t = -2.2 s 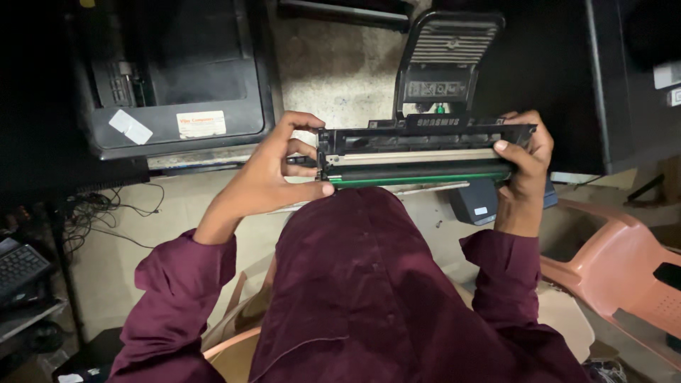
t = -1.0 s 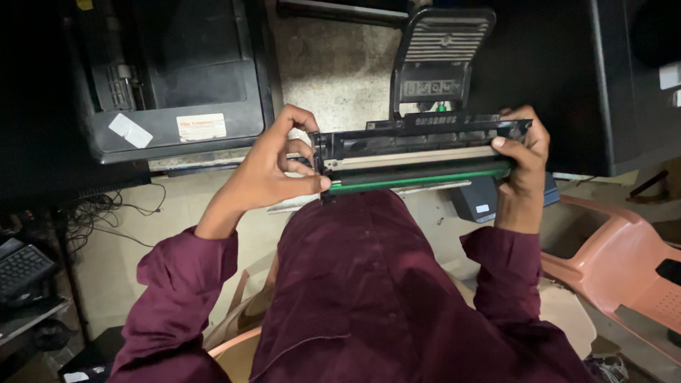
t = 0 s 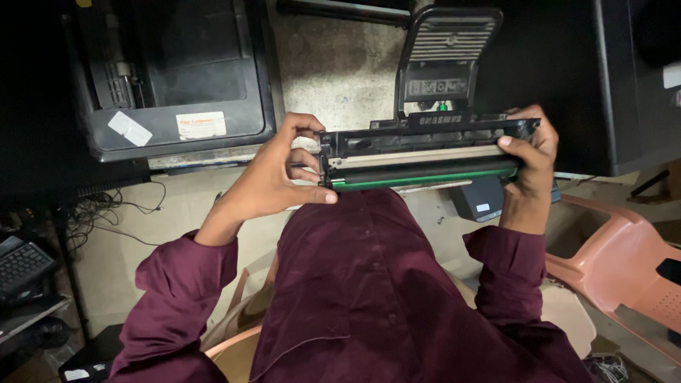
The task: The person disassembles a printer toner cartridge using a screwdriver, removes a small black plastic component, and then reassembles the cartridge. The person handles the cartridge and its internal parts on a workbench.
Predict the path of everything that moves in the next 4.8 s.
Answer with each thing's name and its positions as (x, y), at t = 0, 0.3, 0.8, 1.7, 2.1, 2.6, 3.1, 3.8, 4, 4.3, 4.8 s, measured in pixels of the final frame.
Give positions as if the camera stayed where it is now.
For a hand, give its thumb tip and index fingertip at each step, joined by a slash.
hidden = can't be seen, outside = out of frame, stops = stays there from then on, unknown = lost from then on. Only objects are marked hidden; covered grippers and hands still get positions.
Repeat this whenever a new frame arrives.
black toner cartridge with green drum: (426, 155) (423, 156) (419, 157) (419, 156) (421, 142) (421, 129) (359, 123) (261, 130) (256, 134) stops
left hand: (333, 199)/(321, 128) (331, 201)/(319, 130) (319, 167)/(312, 139) (318, 168)/(308, 143) (309, 172)/(300, 97) (368, 183)/(313, 91) (356, 156)/(344, 126) (243, 152)/(254, 122) (238, 156)/(247, 124) stops
right hand: (503, 139)/(512, 125) (503, 140)/(510, 123) (498, 141)/(505, 124) (500, 136)/(503, 121) (503, 129)/(510, 115) (479, 129)/(472, 121) (452, 132)/(457, 123) (465, 127)/(473, 116) (444, 122)/(453, 118) (425, 97)/(441, 99) (420, 106)/(430, 99)

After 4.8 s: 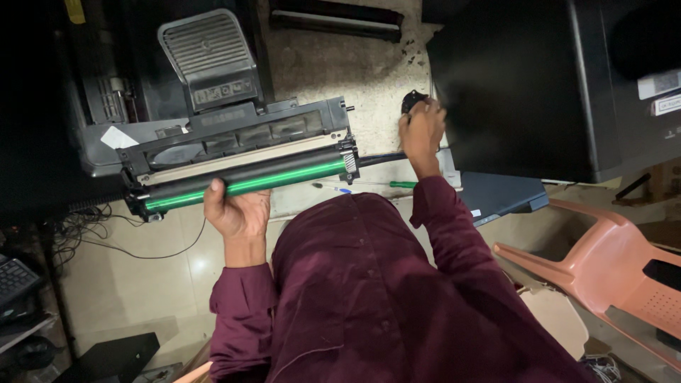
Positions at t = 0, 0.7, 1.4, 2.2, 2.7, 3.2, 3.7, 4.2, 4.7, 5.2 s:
black toner cartridge with green drum: (240, 156) (240, 157) (242, 160) (240, 165) (240, 170) (234, 171) (232, 170) (221, 186) (216, 186) (211, 185)
black plastic end cap: (413, 104) (397, 110) (379, 127) (406, 178) (396, 178) (391, 170) (401, 174) (405, 210) (399, 217) (401, 199)
left hand: (218, 182)/(225, 148) (218, 182)/(225, 147) (217, 183)/(223, 149) (215, 189)/(227, 155) (214, 192)/(222, 157) (214, 199)/(224, 171) (210, 200)/(217, 170) (185, 205)/(196, 161) (183, 208)/(192, 151) (189, 213)/(193, 166)
right hand: (405, 117)/(414, 111) (394, 121)/(411, 108) (377, 136)/(383, 113) (397, 184)/(396, 133) (387, 187)/(390, 140) (392, 189)/(393, 158) (393, 202)/(404, 133) (377, 248)/(390, 159) (373, 251)/(384, 162) (386, 229)/(386, 150)

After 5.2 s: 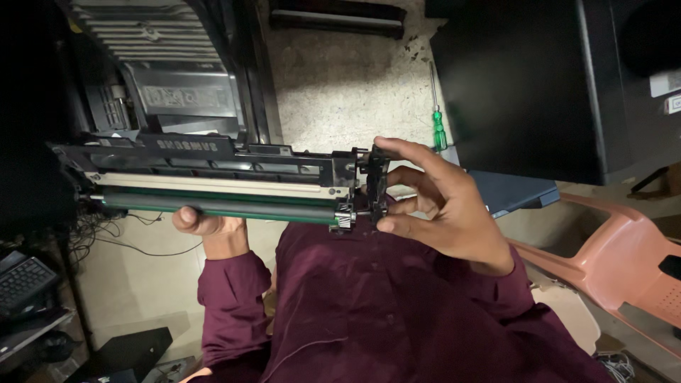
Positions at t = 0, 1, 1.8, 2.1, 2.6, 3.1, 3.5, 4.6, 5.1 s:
black toner cartridge with green drum: (213, 183) (204, 189) (195, 187) (189, 155) (161, 129) (130, 118) (145, 105) (123, 139) (124, 147)
black plastic end cap: (377, 185) (386, 183) (386, 178) (399, 162) (387, 175) (407, 183) (374, 200) (355, 176) (348, 173)
left hand: (192, 210)/(196, 165) (194, 223)/(197, 181) (185, 224)/(193, 183) (172, 195)/(182, 152) (111, 173)/(138, 99) (7, 147)/(15, 53) (33, 136)/(45, 49) (52, 184)/(78, 124) (194, 178)/(106, 208)
right hand: (382, 223)/(379, 143) (391, 213)/(387, 137) (389, 212)/(391, 134) (397, 189)/(409, 112) (393, 211)/(406, 116) (430, 228)/(419, 121) (381, 254)/(394, 121) (359, 217)/(367, 116) (349, 207)/(356, 107)

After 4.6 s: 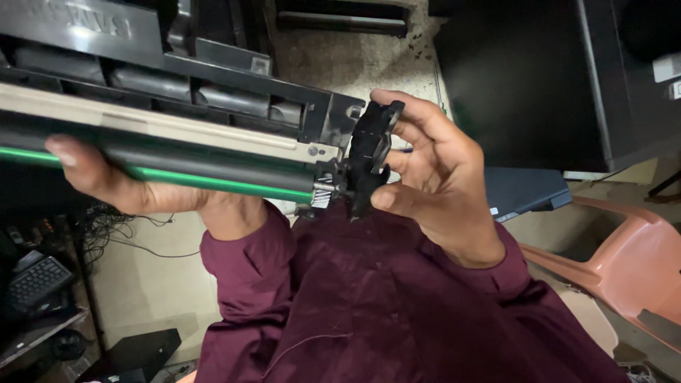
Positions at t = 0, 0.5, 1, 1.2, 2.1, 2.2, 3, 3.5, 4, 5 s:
black toner cartridge with green drum: (144, 122) (145, 128) (138, 136) (144, 133) (208, 113) (212, 108) (226, 114) (209, 103) (200, 94) (170, 127)
black plastic end cap: (369, 156) (362, 154) (370, 160) (370, 165) (321, 185) (312, 188) (294, 199) (358, 204) (388, 177) (380, 177)
left hand: (76, 164)/(102, 106) (210, 162)/(126, 186) (168, 180)/(104, 185) (166, 173)/(124, 178) (114, 87)/(157, 57) (122, 78)/(170, 50) (133, 72)/(184, 32) (137, 96)/(180, 66) (151, 94)/(178, 78) (149, 155)/(171, 106)
right hand: (373, 196)/(381, 98) (364, 187)/(370, 90) (368, 192)/(382, 93) (369, 202)/(385, 104) (345, 232)/(372, 129) (352, 225)/(370, 129) (313, 234)/(352, 145) (358, 261)/(397, 151) (368, 226)/(430, 127) (350, 219)/(398, 128)

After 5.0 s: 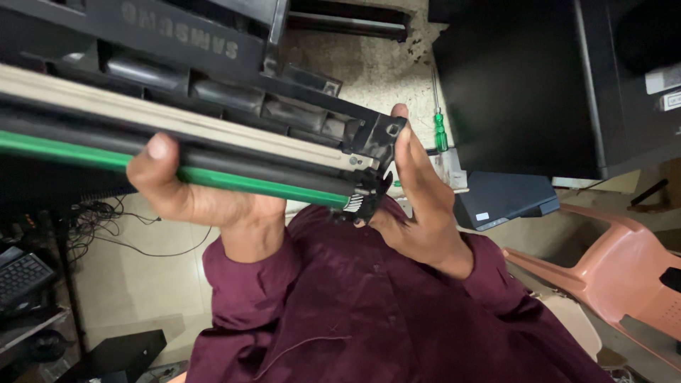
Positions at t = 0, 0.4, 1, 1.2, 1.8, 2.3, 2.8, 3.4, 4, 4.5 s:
black toner cartridge with green drum: (181, 117) (164, 121) (209, 105) (213, 110) (331, 189) (356, 173) (374, 122) (355, 99) (237, 59) (240, 77)
black plastic end cap: (384, 176) (363, 154) (399, 156) (389, 119) (401, 83) (375, 79) (350, 11) hidden hidden hidden
left hand: (158, 144)/(183, 96) (138, 137)/(156, 89) (201, 123)/(214, 88) (228, 130)/(240, 106) (341, 162)/(328, 137) (337, 157)/(323, 144) (349, 171)/(296, 84) (367, 148)/(369, 113) (337, 111)/(307, 65) (350, 136)/(340, 65)
right hand: (352, 217)/(404, 128) (659, 194)/(636, 66) (481, 137)/(454, 65) (400, 155)/(395, 88) (423, 94)/(395, 95) (436, 104)/(364, 107) (402, 120)/(372, 122) (407, 89)/(367, 34) (367, 149)/(390, 72) (377, 170)/(411, 89)

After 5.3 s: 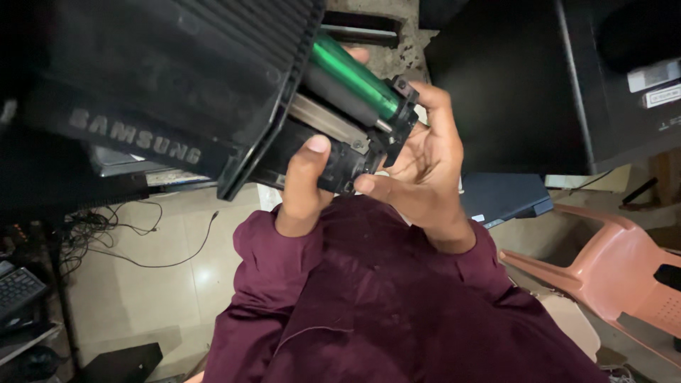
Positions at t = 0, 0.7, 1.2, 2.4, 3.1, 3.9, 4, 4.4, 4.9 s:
black toner cartridge with green drum: (197, 85) (182, 99) (237, 72) (279, 59) (332, 75) (358, 72) (341, 72) (317, 69) (269, 64)
left hand: (324, 140)/(347, 63) (314, 165)/(333, 68) (276, 130)/(303, 24) (328, 62)/(206, 30) (341, 106)/(316, 60) (315, 105)/(306, 76) (293, 100)/(322, 75) (323, 94)/(320, 56) (280, 72)/(251, 37)
right hand: (361, 181)/(403, 87) (361, 202)/(409, 100) (380, 189)/(419, 90) (392, 134)/(403, 97) (396, 190)/(393, 183) (412, 154)/(388, 100) (419, 161)/(382, 107) (391, 159)/(391, 104) (384, 161)/(386, 154)

